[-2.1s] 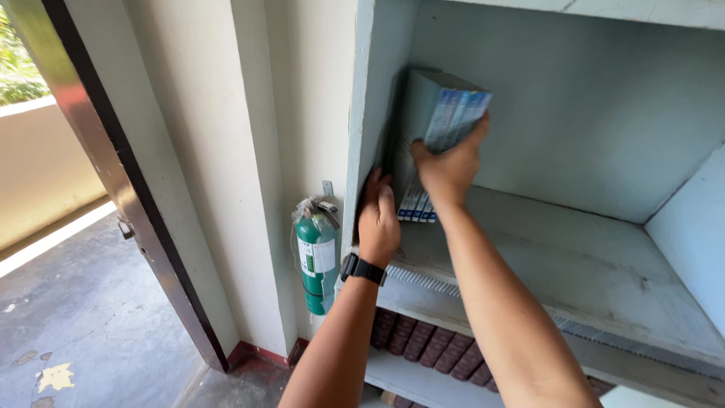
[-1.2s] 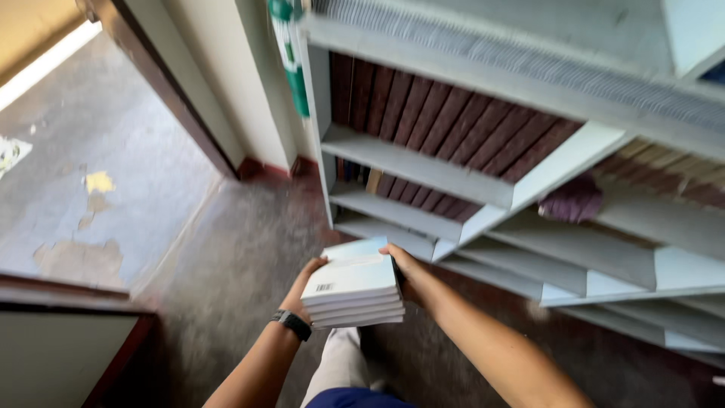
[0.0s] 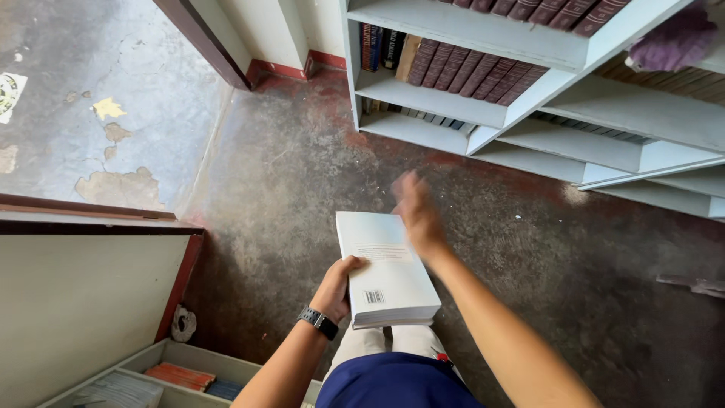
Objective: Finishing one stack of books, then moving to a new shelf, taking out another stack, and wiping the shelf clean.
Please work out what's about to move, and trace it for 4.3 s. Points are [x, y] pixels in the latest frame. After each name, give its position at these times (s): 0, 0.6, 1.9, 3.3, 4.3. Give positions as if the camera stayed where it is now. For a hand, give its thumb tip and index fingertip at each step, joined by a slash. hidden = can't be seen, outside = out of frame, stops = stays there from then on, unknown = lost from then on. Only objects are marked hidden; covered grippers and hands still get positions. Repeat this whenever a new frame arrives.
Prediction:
stack of blue and white textbooks: [386, 267] [644, 327] outside outside outside
left hand: [371, 269]/[369, 264] [485, 290]/[486, 271] outside outside outside
right hand: [385, 217]/[379, 200] [539, 317]/[546, 284] outside outside outside

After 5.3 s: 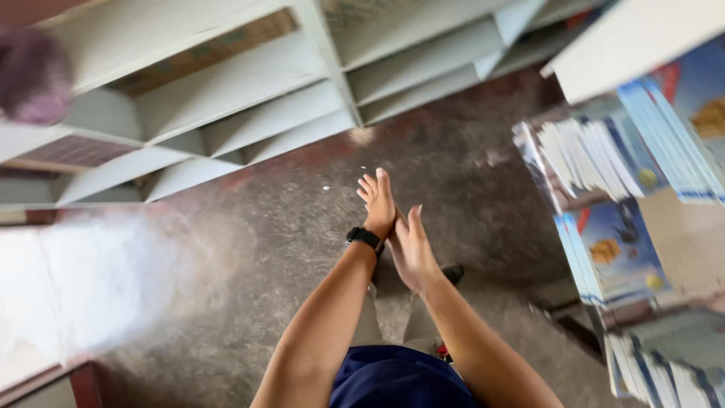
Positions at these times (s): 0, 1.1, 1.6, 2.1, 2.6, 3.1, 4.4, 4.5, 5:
purple cleaning cloth: [31, 75] [31, 75] [31, 79] [77, 82] [88, 102] outside outside outside outside
left hand: [385, 169]/[368, 175] [207, 256]/[220, 245] [90, 313]/[92, 302] outside outside outside outside outside outside
right hand: [416, 198]/[381, 191] [256, 216]/[259, 203] outside outside outside outside outside outside outside

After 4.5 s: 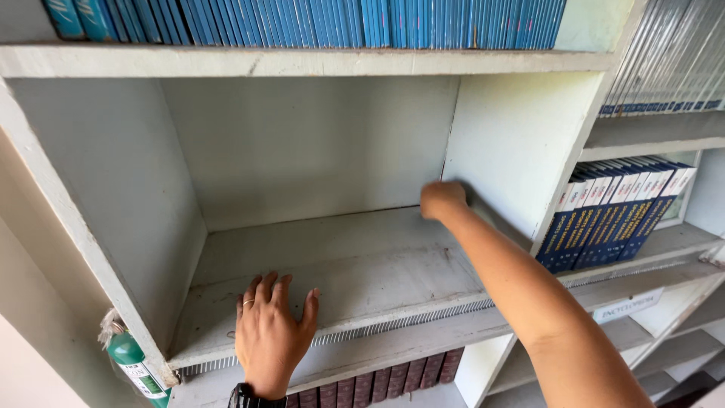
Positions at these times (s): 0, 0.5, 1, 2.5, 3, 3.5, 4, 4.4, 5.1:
purple cleaning cloth: [431, 205] [432, 211] [409, 193] [457, 244] [444, 230] [503, 319] [485, 221] [384, 230] [416, 203]
left hand: [315, 300]/[289, 284] [311, 299]/[287, 285] [312, 302]/[288, 288] [314, 307]/[290, 290] [308, 305]/[285, 288] [305, 303]/[286, 287] [307, 293]/[289, 279] [296, 278]/[283, 278] [298, 282]/[283, 277]
right hand: [435, 212]/[434, 215] [438, 234]/[432, 221] [420, 212]/[422, 199] [470, 250]/[466, 244] [454, 255]/[436, 239] [510, 323]/[533, 361] [509, 271]/[486, 226] [352, 242]/[364, 234] [440, 217]/[424, 219]

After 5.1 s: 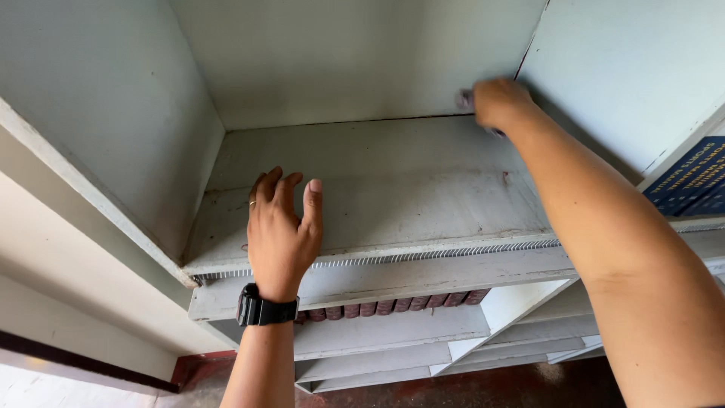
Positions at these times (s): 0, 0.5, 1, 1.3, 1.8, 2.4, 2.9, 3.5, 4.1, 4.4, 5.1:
purple cleaning cloth: [473, 104] [497, 133] [536, 168] [475, 86] [539, 190] [546, 191] [469, 164] [473, 113] [480, 103] [489, 120] [598, 282]
left hand: [315, 192]/[301, 184] [319, 199]/[308, 185] [313, 208]/[306, 188] [318, 213]/[312, 192] [317, 213]/[312, 194] [325, 219]/[317, 194] [418, 225]/[397, 196] [422, 221]/[395, 197] [419, 218]/[396, 195] [418, 222]/[396, 195] [440, 286]/[439, 262]
right hand: [502, 125]/[479, 126] [505, 133]/[507, 147] [511, 162]/[534, 169] [486, 116]/[463, 103] [547, 202]/[544, 213] [556, 232]/[533, 198] [450, 185]/[455, 170] [477, 131]/[476, 116] [503, 133]/[489, 129] [503, 140]/[491, 142] [605, 323]/[597, 308]

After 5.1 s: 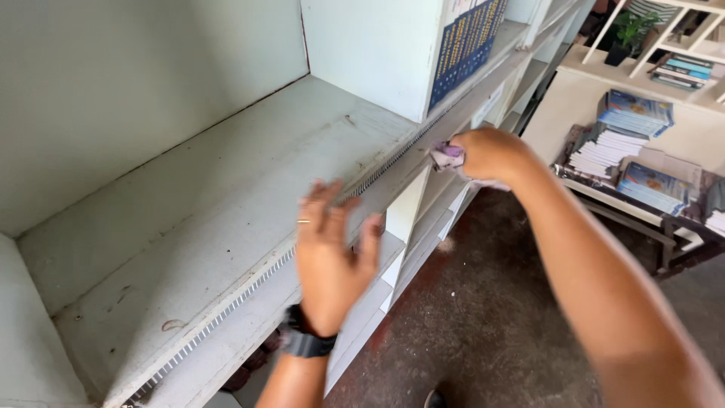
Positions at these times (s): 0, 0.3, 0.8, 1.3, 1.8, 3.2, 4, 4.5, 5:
purple cleaning cloth: [451, 156] [411, 214] [388, 59] [310, 86] [119, 195] [304, 60] [137, 391] [232, 278] [359, 113]
left hand: [376, 221]/[362, 206] [474, 272]/[463, 226] [414, 302]/[406, 278] [251, 355]/[237, 341] outside [304, 336]/[296, 326] outside [248, 399]/[237, 390] [310, 215]/[273, 206]
right hand: [470, 177]/[459, 173] [445, 220]/[436, 208] [396, 102]/[386, 68] [274, 106]/[284, 95] [70, 247]/[90, 237] [334, 53]/[320, 49] [215, 392]/outside [264, 253]/[226, 245] [378, 128]/[362, 126]

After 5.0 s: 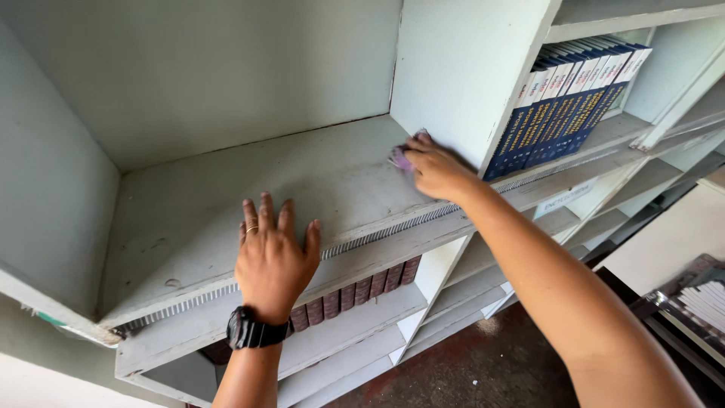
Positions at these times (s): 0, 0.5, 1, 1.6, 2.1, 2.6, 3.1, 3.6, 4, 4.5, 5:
purple cleaning cloth: [408, 156] [258, 238] [171, 285] [414, 160] [373, 121] [202, 167] [170, 229] [312, 151] [474, 82] outside outside
left hand: [316, 230]/[291, 210] [216, 298]/[212, 277] [150, 350]/[115, 334] [328, 283]/[303, 251] [338, 293]/[305, 251] [300, 303]/[288, 281] [222, 345]/[215, 326] [266, 290]/[260, 271] [370, 232]/[353, 203] [372, 225]/[340, 198] [373, 221]/[340, 199]
right hand: [420, 175]/[408, 169] [272, 252]/[261, 258] [249, 239]/[228, 228] [413, 175]/[416, 159] [354, 127]/[371, 127] [154, 188]/[166, 168] [158, 263]/[138, 260] [336, 164]/[311, 156] [427, 123]/[429, 87] [397, 38]/outside [416, 29]/outside

